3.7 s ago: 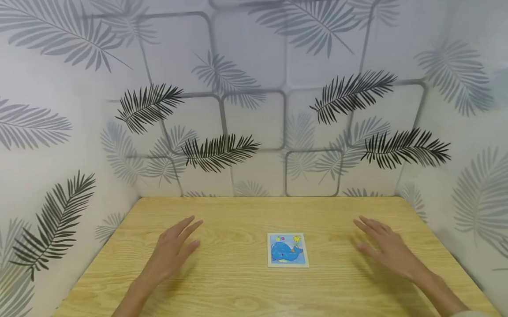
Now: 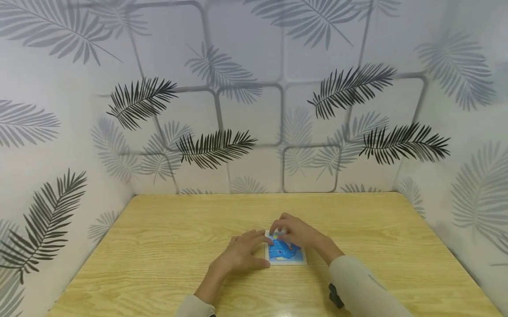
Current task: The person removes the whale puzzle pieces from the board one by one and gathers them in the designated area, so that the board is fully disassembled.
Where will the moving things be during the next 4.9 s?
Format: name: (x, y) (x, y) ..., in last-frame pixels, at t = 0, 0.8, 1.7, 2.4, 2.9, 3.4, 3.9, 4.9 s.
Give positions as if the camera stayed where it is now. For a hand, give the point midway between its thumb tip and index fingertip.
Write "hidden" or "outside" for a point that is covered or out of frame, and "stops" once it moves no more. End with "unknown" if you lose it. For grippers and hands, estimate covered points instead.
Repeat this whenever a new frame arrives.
light blue corner puzzle piece: (274, 237) (273, 236) (273, 235) (273, 235) (276, 233) (293, 228) (316, 235) hidden
right hand: (274, 229) (273, 229) (274, 230) (275, 230) (278, 226) (294, 223) (315, 228) (293, 226)

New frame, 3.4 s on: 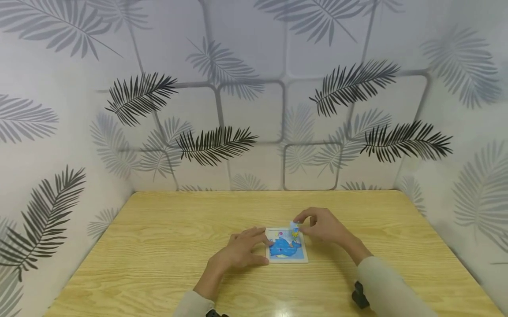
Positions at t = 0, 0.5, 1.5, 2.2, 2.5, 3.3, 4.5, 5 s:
light blue corner puzzle piece: (294, 226) (316, 233) hidden hidden hidden hidden hidden hidden
right hand: (295, 221) (316, 226) (294, 223) (282, 231) stops

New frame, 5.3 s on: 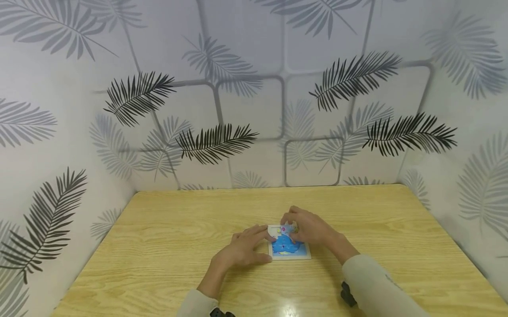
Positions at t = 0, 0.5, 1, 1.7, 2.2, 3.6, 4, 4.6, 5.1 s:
puzzle piece with pink spot: (287, 229) (287, 228) (290, 224) (340, 226) (344, 230) stops
puzzle piece with yellow sun: (298, 231) (298, 231) (298, 231) (298, 231) (298, 231) (299, 233) (302, 227) (335, 219) (361, 225)
right hand: (285, 225) (284, 225) (289, 219) (337, 221) (337, 221) (295, 226) (301, 222) (330, 214) (354, 219)

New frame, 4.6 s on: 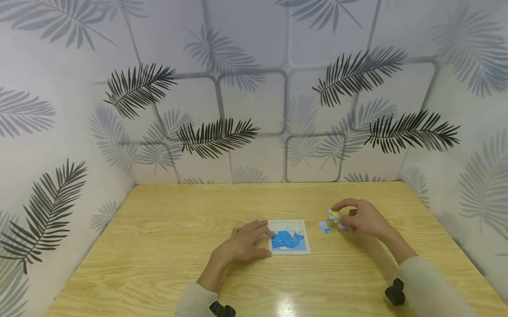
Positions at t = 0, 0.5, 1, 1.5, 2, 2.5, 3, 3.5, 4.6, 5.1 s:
puzzle piece with yellow sun: (335, 216) (361, 222) (366, 226) stops
right hand: (330, 211) (354, 216) (359, 220) (354, 212) (310, 216) (286, 226) (277, 229) stops

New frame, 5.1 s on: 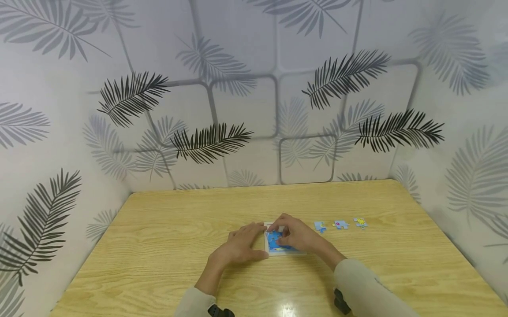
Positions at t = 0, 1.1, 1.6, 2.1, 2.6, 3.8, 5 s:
blue whale head puzzle piece: (274, 235) (318, 231) (326, 240) stops
blue whale body puzzle piece: (284, 237) (284, 237) (284, 237) (284, 237) (284, 237) (283, 236) (298, 229)
right hand: (272, 230) (313, 225) (320, 235) (321, 237) (320, 235) (282, 230) (299, 223)

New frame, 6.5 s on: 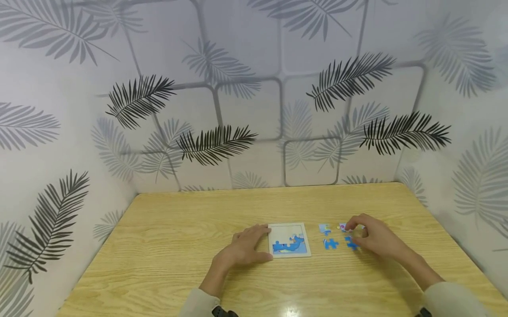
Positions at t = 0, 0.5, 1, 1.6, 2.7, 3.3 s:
blue whale tail puzzle piece: (298, 240) (298, 240) (299, 240) (297, 238) (358, 229) (375, 241)
right hand: (342, 230) (307, 226) (295, 232) (295, 233) (349, 225) (366, 234)

